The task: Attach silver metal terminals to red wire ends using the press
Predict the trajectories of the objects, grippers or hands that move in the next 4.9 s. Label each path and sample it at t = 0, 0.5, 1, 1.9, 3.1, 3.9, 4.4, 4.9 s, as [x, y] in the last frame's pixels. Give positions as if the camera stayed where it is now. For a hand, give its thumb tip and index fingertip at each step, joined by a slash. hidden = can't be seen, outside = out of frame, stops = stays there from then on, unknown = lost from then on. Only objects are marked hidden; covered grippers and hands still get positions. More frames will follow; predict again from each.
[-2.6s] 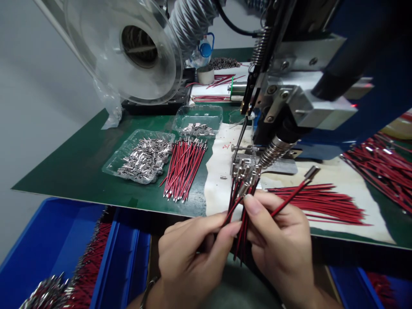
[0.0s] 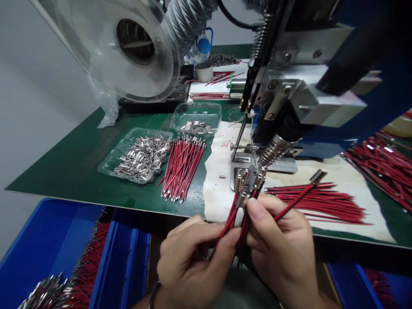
small bunch of red wires with terminals: [232, 215] [237, 212] [233, 208] [172, 159] hidden hidden hidden hidden
red wire with large silver terminal: [295, 202] [295, 202] [292, 201] [261, 215] [232, 193] [186, 162] hidden hidden
left hand: [233, 230]/[232, 238] [216, 223]/[222, 216] [216, 220]/[219, 215] [171, 167]/[172, 157] [230, 197]/[236, 197] [190, 147]/[188, 150] [153, 172]/[153, 171] [150, 187]/[144, 189]
right hand: [246, 199]/[245, 219] [250, 201]/[244, 215] [244, 199]/[237, 211] [226, 216]/[213, 201] [227, 200]/[217, 197] [192, 265]/[181, 263] [203, 267]/[192, 266] [202, 266]/[192, 270]

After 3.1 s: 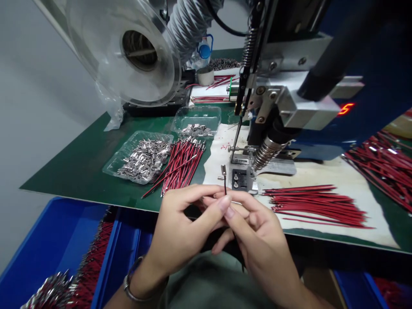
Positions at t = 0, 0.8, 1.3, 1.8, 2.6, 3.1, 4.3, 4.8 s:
red wire with large silver terminal: [226, 194] [184, 163] hidden hidden hidden hidden hidden hidden
left hand: [224, 197]/[230, 197] [188, 149]/[187, 152] [153, 173]/[154, 172] [150, 188]/[145, 190] [160, 179]/[153, 185] [194, 169]/[159, 183] [185, 179]/[171, 176] [186, 171]/[171, 179]
right hand: [220, 200]/[212, 197] [187, 263]/[178, 261] [197, 264]/[187, 264] [196, 263]/[187, 268] [197, 272]/[193, 282] [204, 284]/[201, 296] [271, 259]/[266, 277] [263, 253]/[257, 266]

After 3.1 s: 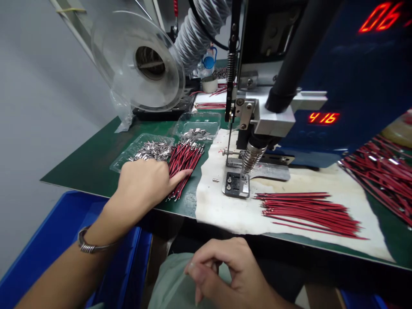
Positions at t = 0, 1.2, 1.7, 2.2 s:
left hand: [190, 170]/[159, 181] [183, 179]/[171, 176] [184, 172]/[170, 178] [198, 170]/[177, 178]
right hand: [187, 272]/[185, 286] [249, 255]/[245, 273] [246, 251]/[241, 265] [238, 260]/[234, 275]

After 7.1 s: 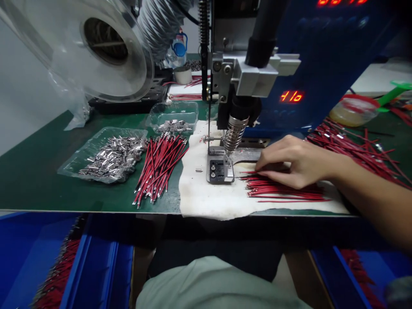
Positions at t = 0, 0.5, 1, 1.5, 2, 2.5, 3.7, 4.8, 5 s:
single red wire: hidden hidden hidden [261, 169] [256, 167] [247, 160] stops
small silver metal terminal: [198, 170] [198, 170] [198, 170] [200, 170] [201, 169] [207, 165] [225, 159] stops
right hand: [263, 171]/[259, 177] [263, 172]/[258, 178] [262, 170]/[257, 177] [260, 169]/[255, 177] [257, 167]/[252, 172] [246, 159]/[243, 162] [238, 161]/[236, 165] stops

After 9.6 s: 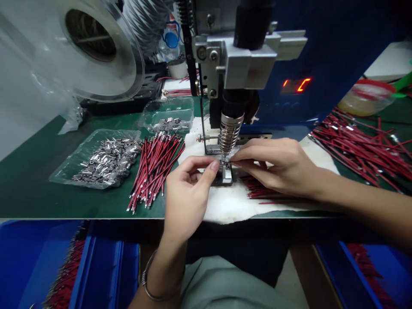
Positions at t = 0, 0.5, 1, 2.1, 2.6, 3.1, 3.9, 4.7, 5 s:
left hand: [221, 161]/[218, 164] [221, 161]/[217, 165] [221, 162]/[217, 166] [217, 163]/[216, 167] [216, 162]/[216, 166] [217, 161]/[216, 166] [217, 162]/[216, 166] [206, 157]/[205, 162] [213, 172]/[220, 179]
right hand: [239, 163]/[232, 167] [237, 164]/[230, 166] [238, 163]/[233, 168] [241, 163]/[234, 167] [240, 163]/[234, 167] [240, 163]/[232, 166] [239, 163]/[232, 167] [244, 164]/[235, 167] [249, 167]/[244, 169]

